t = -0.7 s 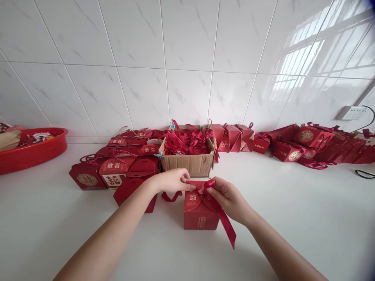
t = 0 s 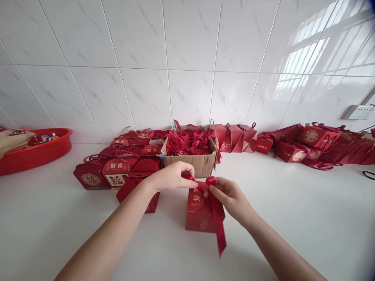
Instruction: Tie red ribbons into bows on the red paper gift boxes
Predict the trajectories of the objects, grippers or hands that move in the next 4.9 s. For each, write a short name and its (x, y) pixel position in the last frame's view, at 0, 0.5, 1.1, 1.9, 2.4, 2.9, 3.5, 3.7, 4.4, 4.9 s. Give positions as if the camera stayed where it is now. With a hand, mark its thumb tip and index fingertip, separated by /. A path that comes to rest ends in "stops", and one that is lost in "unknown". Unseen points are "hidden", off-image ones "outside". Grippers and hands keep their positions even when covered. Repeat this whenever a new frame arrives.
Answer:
red paper gift box: (202, 209) (205, 213) (205, 213) (204, 215) (204, 214) (204, 215) (203, 212) (206, 216) (202, 218) (206, 222)
red satin ribbon: (211, 191) (210, 196) (208, 195) (212, 199) (210, 194) (210, 199) (209, 198) (207, 205) (199, 200) (203, 199)
left hand: (199, 186)/(190, 183) (203, 192)/(212, 182) (208, 197)/(192, 206) (218, 178)/(224, 167) (204, 183)/(200, 186) (205, 192)/(203, 189) (193, 190)/(202, 191) (196, 188)/(205, 192) (198, 194)/(199, 195) (199, 197)/(201, 197)
right hand: (209, 184)/(205, 189) (205, 188)/(202, 194) (205, 190)/(204, 194) (204, 190)/(209, 204) (207, 186)/(212, 188) (205, 190)/(203, 194) (205, 192)/(202, 195) (204, 191)/(208, 207) (210, 189)/(208, 192) (216, 197)/(214, 188)

